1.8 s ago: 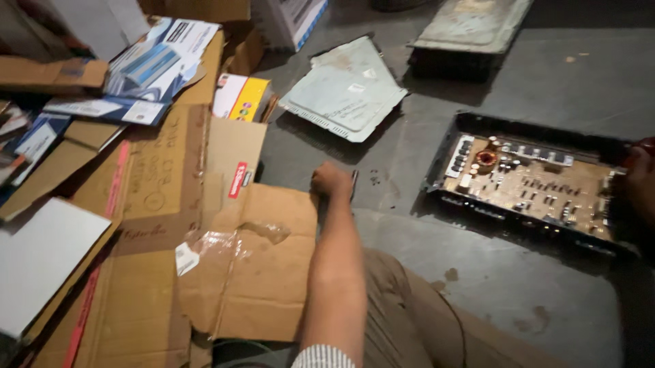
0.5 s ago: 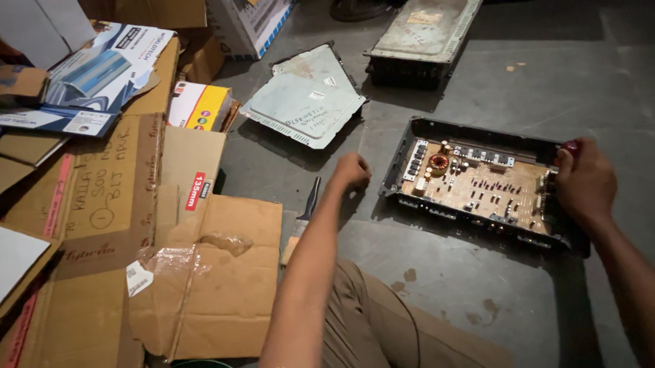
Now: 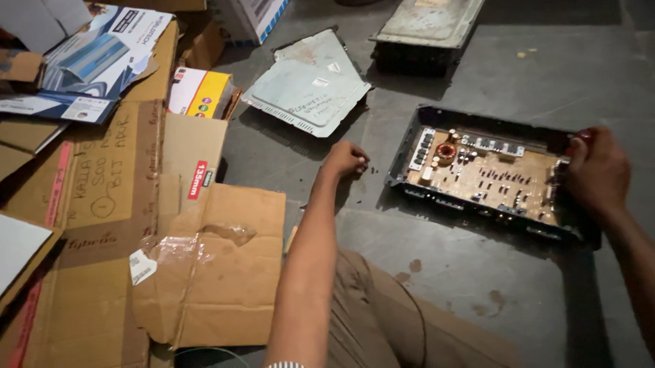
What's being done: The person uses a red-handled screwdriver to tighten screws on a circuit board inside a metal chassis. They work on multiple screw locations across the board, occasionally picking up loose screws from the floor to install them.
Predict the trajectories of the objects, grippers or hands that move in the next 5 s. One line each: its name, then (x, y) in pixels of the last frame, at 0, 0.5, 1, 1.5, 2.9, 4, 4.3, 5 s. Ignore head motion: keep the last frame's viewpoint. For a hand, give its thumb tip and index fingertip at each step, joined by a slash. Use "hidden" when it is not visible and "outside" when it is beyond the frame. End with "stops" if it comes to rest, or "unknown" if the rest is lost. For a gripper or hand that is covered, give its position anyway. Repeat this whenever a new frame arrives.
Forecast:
left hand: (364, 159)/(367, 159) (304, 169)/(300, 167) (331, 155)/(331, 152) (342, 163)/(343, 156) (329, 138)/(328, 137) (339, 180)/(339, 180) (341, 182)/(330, 173) (343, 178)/(338, 184)

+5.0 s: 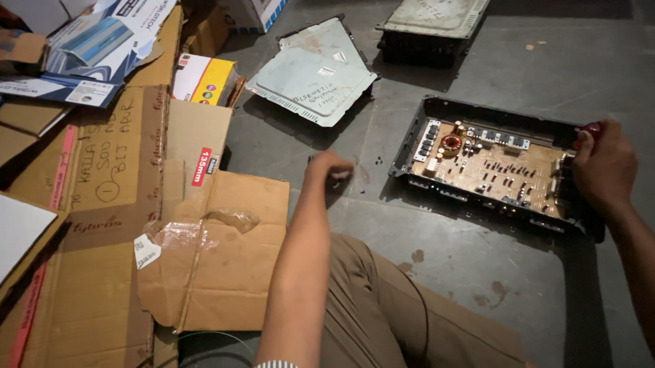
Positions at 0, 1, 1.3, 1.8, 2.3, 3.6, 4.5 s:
red-handled screwdriver: (591, 130) (595, 129) (592, 132) (600, 129) (606, 140) (591, 157) (601, 157)
left hand: (345, 168)/(340, 174) (369, 182)/(353, 182) (368, 182)/(355, 183) (381, 136)/(377, 147) (491, 127)/(495, 131) (558, 166)/(556, 170) (560, 174)/(561, 182)
right hand: (588, 138)/(598, 139) (589, 137)/(599, 136) (588, 137)/(598, 137) (590, 131)/(600, 128) (612, 135)/(619, 126) (609, 148)/(599, 140) (619, 151)/(608, 140)

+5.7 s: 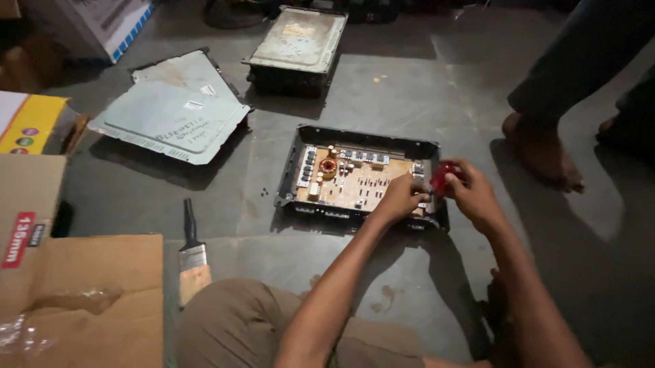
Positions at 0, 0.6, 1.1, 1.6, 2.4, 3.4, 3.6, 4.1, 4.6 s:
left hand: (427, 198)/(426, 192) (424, 198)/(428, 189) (424, 198)/(430, 191) (424, 199)/(426, 193) (423, 203)/(425, 194) (423, 195)/(428, 187) (409, 181)/(416, 176) (351, 177)/(350, 172) (335, 185)/(332, 177)
right hand: (448, 175)/(443, 162) (445, 182)/(445, 168) (441, 182)/(443, 167) (443, 184)/(445, 168) (448, 184)/(448, 170) (440, 189)/(443, 174) (429, 189)/(441, 179) (434, 185)/(440, 168) (426, 184)/(427, 162)

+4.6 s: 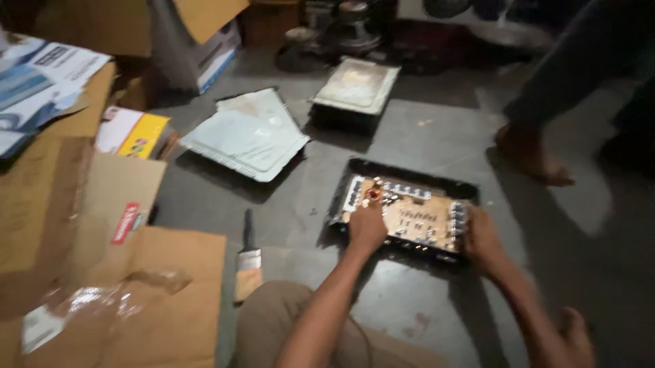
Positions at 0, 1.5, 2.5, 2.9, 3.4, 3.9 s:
left hand: (380, 218)/(378, 209) (419, 225)/(409, 223) stops
right hand: (468, 224)/(471, 203) (472, 220)/(477, 201) (471, 216)/(479, 206) (481, 215)/(481, 216) (479, 217)/(476, 199) (467, 218)/(478, 210)

